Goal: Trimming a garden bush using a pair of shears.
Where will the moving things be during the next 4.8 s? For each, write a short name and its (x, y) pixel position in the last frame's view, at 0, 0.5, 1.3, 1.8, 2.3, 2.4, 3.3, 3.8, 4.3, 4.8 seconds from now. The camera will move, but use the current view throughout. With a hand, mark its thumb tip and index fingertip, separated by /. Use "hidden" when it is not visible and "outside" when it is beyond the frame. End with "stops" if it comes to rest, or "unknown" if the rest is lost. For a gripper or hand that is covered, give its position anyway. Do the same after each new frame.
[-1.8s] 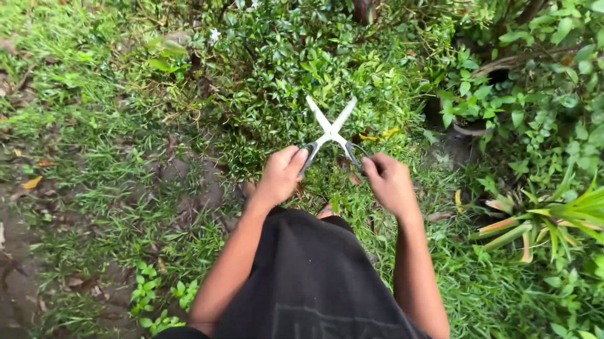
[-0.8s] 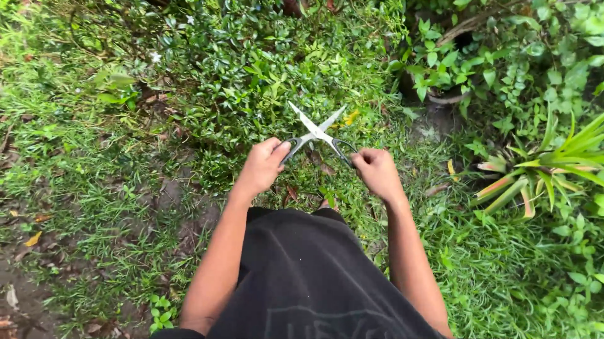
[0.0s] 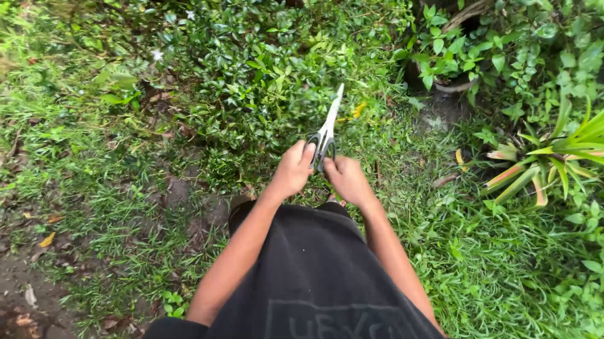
black-handled metal shears: (328, 127) (327, 126) (326, 117) (324, 119) (323, 124) (319, 117) (325, 116) (316, 83) (276, 92) (242, 105)
left hand: (313, 145)/(310, 157) (313, 143)/(312, 155) (308, 139)/(308, 154) (313, 140)/(314, 156) (300, 142)/(299, 160) (306, 140)/(309, 159) (306, 138)/(306, 155) (289, 102)/(283, 121) (256, 116)/(260, 133) (223, 128)/(228, 142)
right hand: (327, 161)/(335, 173) (329, 156)/(332, 165) (338, 153)/(342, 163) (332, 151)/(337, 161) (356, 147)/(359, 158) (337, 149)/(341, 160) (336, 150)/(338, 162) (342, 115)/(348, 117) (312, 117)/(308, 107) (273, 128)/(280, 123)

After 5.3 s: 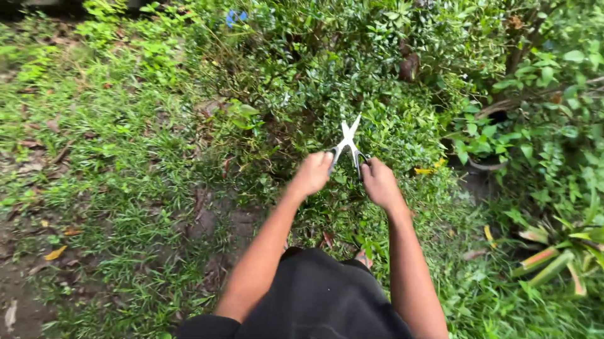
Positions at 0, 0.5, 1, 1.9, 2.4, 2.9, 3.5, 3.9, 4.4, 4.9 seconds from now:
black-handled metal shears: (348, 140) (350, 145) (343, 149) (357, 151) (378, 138) (385, 121) (369, 121) (366, 139) (394, 175) (449, 225)
left hand: (328, 153)/(328, 171) (339, 161)/(338, 172) (319, 163)/(317, 179) (342, 163)/(340, 176) (358, 146)/(349, 164) (373, 129)/(370, 143) (350, 133)/(350, 150) (340, 146)/(336, 162) (373, 187)/(364, 201) (439, 236)/(420, 238)
right hand: (362, 166)/(363, 168) (355, 171)/(360, 174) (371, 173)/(373, 170) (356, 181)/(358, 180) (400, 172)/(400, 167) (387, 147)/(388, 151) (383, 154)/(382, 155) (389, 169)/(389, 167) (394, 210)/(396, 207) (448, 247)/(446, 240)

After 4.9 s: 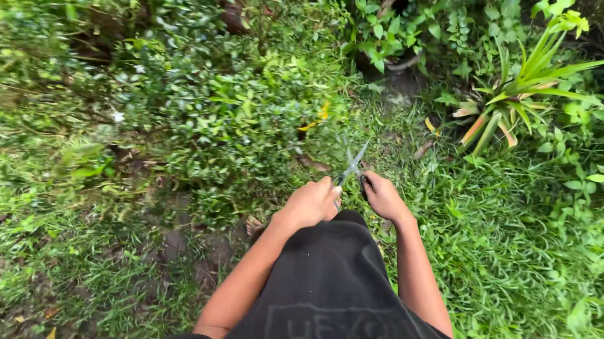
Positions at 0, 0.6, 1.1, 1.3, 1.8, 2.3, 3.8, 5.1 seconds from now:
black-handled metal shears: (353, 167) (361, 149) (339, 148) (334, 138) (332, 148) (321, 155) (289, 170) (258, 176)
left hand: (339, 189)/(326, 197) (354, 176)/(341, 185) (334, 176)/(332, 182) (334, 166)/(332, 173) (328, 171)/(322, 173) (300, 177)/(298, 190) (293, 200)/(304, 201) (270, 187)/(284, 190)
right hand: (364, 184)/(362, 177) (377, 164)/(373, 159) (359, 157)/(356, 155) (347, 156)/(345, 154) (336, 167)/(336, 161) (345, 168)/(342, 164) (317, 171)/(317, 172) (270, 177)/(274, 171)

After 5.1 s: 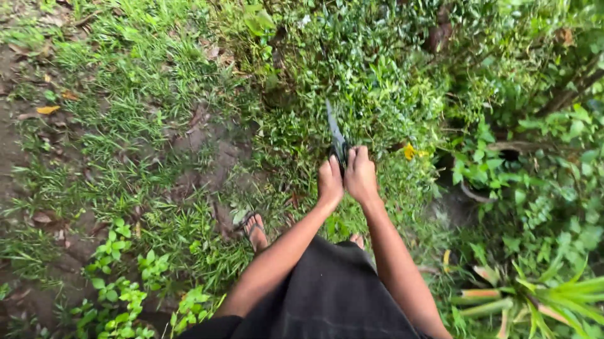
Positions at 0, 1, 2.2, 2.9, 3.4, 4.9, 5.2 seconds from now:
black-handled metal shears: (338, 140) (332, 102) (328, 106) (310, 98) (309, 101) (302, 162) (294, 153)
left hand: (334, 157)/(338, 171) (324, 121)/(328, 135) (323, 126)/(332, 141) (290, 114)/(293, 132) (306, 120)/(312, 134) (289, 182)/(291, 195) (290, 174)/(295, 187)
right hand: (351, 147)/(355, 148) (344, 117)/(346, 121) (339, 121)/(345, 125) (332, 102)/(341, 108) (321, 119)/(326, 123) (321, 165)/(326, 165) (307, 157)/(313, 159)

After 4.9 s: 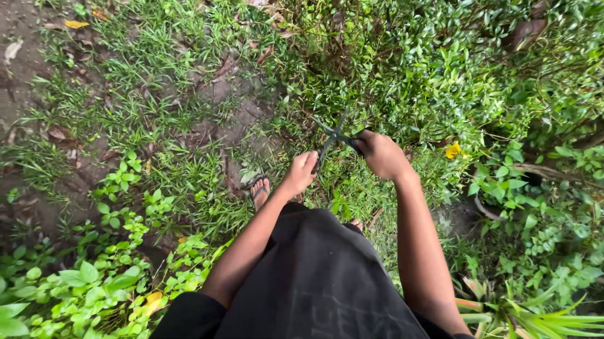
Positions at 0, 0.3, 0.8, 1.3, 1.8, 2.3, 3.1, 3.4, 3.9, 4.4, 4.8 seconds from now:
black-handled metal shears: (335, 136) (327, 125) (326, 135) (329, 138) (327, 135) (337, 131) (320, 139) (329, 128) (322, 135) (314, 135) (328, 124)
left hand: (315, 153)/(313, 167) (317, 146)/(319, 160) (320, 151)/(325, 165) (313, 158)/(316, 171) (318, 157)/(318, 171) (327, 154)/(327, 169) (296, 151)/(288, 167) (309, 137)/(301, 150) (299, 136)/(285, 147) (293, 136)/(277, 150) (310, 124)/(294, 138)
right hand: (357, 143)/(360, 145) (342, 132)/(346, 136) (330, 149)/(342, 150) (347, 152)/(352, 157) (344, 149)/(351, 148) (348, 150)/(352, 154) (334, 157)/(338, 166) (334, 149)/(335, 158) (332, 156)/(333, 168) (323, 155)/(316, 167) (331, 147)/(324, 155)

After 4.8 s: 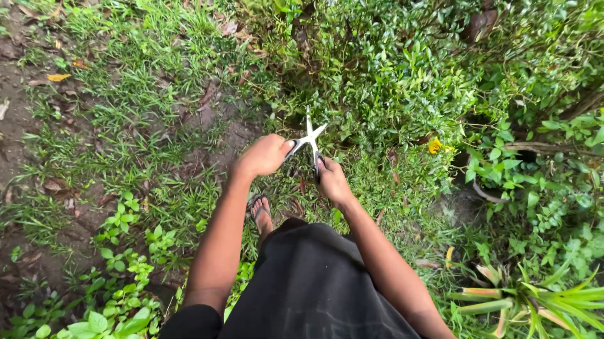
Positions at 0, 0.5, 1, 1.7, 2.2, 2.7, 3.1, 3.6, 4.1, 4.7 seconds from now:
black-handled metal shears: (311, 138) (322, 135) (325, 155) (361, 145) (360, 121) (365, 114) (375, 91) (367, 100) (362, 84) (351, 102)
left hand: (292, 143)/(279, 158) (309, 138)/(306, 153) (307, 175)/(305, 185) (335, 156)/(326, 168) (346, 138)/(347, 157) (342, 127)/(337, 146) (357, 106)/(352, 122) (344, 112)/(340, 133) (352, 96)/(352, 113) (326, 119)/(323, 137)
right hand: (317, 160)/(313, 169) (324, 148)/(317, 156) (340, 175)/(342, 179) (381, 161)/(382, 169) (367, 139)/(368, 147) (382, 132)/(384, 143) (379, 111)/(377, 123) (382, 120)/(384, 129) (368, 97)/(369, 106) (364, 123)/(367, 134)

